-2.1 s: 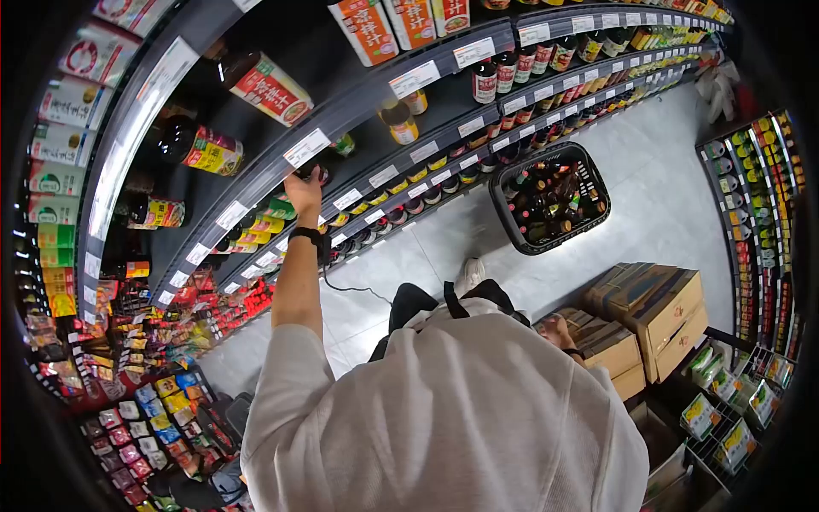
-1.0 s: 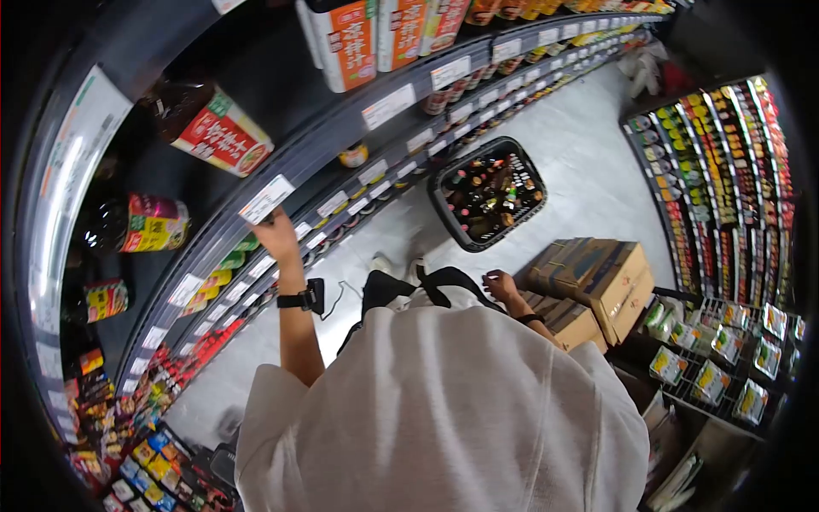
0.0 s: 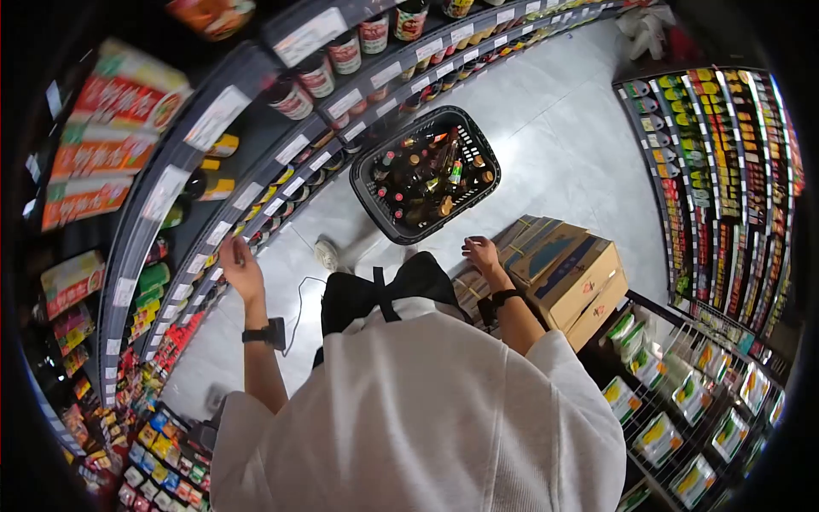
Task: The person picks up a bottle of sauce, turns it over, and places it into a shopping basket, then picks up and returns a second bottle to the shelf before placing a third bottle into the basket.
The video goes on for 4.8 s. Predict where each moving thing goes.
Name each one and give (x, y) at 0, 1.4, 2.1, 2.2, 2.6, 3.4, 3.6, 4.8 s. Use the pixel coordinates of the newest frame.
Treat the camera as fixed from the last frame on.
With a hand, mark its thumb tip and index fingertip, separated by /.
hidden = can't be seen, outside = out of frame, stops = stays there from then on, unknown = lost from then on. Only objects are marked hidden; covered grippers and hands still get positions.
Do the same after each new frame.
dark sauce bottle with green label: hidden (420, 212) (336, 346) (321, 364) (279, 353) (175, 387) (176, 379) (196, 368)
left hand: (242, 240)/(232, 234) (356, 277)/(353, 270) (343, 357)/(335, 307) (336, 365)/(328, 324) (309, 378)/(283, 356) (176, 410)/(182, 385) (154, 390)/(179, 371) (181, 381)/(183, 366)
right hand: (463, 239)/(465, 241) (417, 219)/(427, 215) (337, 380)/(346, 363) (324, 404)/(329, 387) (324, 415)/(318, 368) (202, 425)/(178, 389) (199, 417)/(174, 381) (212, 404)/(188, 362)

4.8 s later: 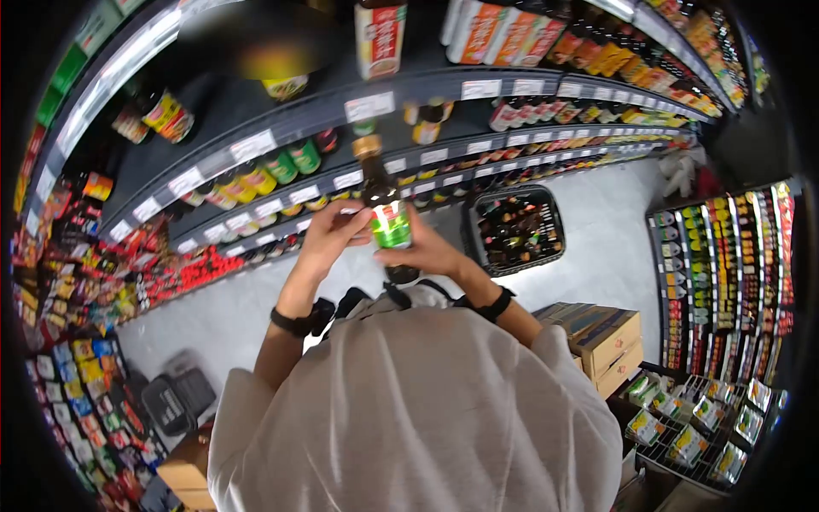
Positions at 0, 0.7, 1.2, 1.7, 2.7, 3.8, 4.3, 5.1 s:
dark sauce bottle with green label: (386, 215) (365, 234) (336, 250) (347, 219) (356, 127) (369, 135) stops
left hand: (365, 212)/(364, 209) (364, 222)/(364, 225) (350, 269)/(333, 234) (348, 239)/(334, 198) (371, 133)/(359, 124) (392, 194)/(381, 186) (468, 271)/(463, 268) (492, 262)/(489, 258)
right hand: (378, 260)/(382, 205) (376, 281)/(371, 224) (341, 277)/(335, 230) (346, 239)/(354, 206) (504, 292)/(500, 293) (502, 294)/(503, 294) (522, 263)/(525, 262) (522, 251)/(528, 258)

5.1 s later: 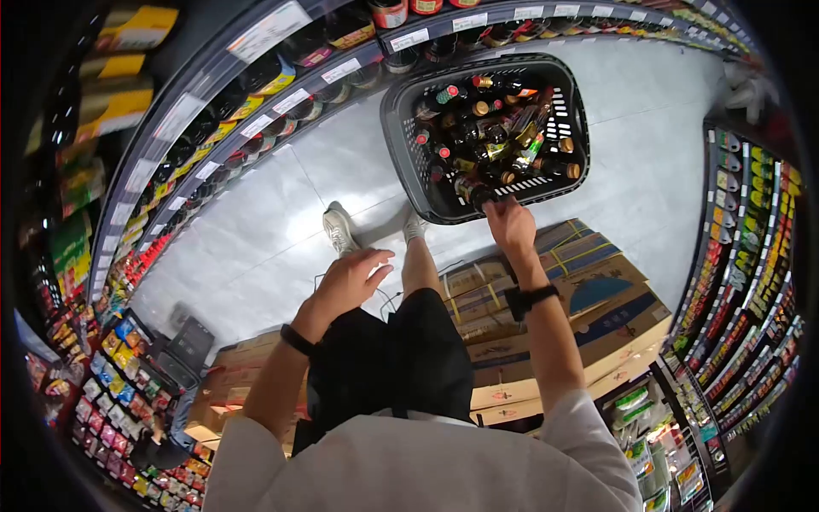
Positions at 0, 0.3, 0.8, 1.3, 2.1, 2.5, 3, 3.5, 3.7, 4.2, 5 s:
dark sauce bottle with red-purple label: (476, 191) (401, 290) (203, 506) outside hidden hidden outside outside (244, 505) (157, 443) (59, 303)
left hand: (389, 269)/(388, 256) (358, 329)/(354, 283) (237, 495)/(195, 479) outside unknown
right hand: (488, 203)/(502, 212) (448, 327)/(471, 330) outside unknown

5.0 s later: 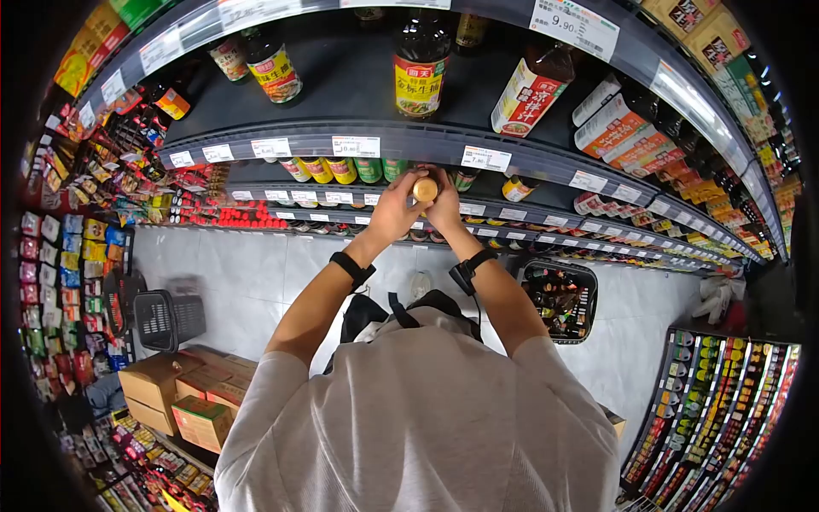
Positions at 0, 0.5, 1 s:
dark sauce bottle with red-purple label: (425, 192) (422, 173) (428, 178)
left hand: (431, 203)/(425, 173) (418, 181)/(409, 164) (333, 244)/(331, 237)

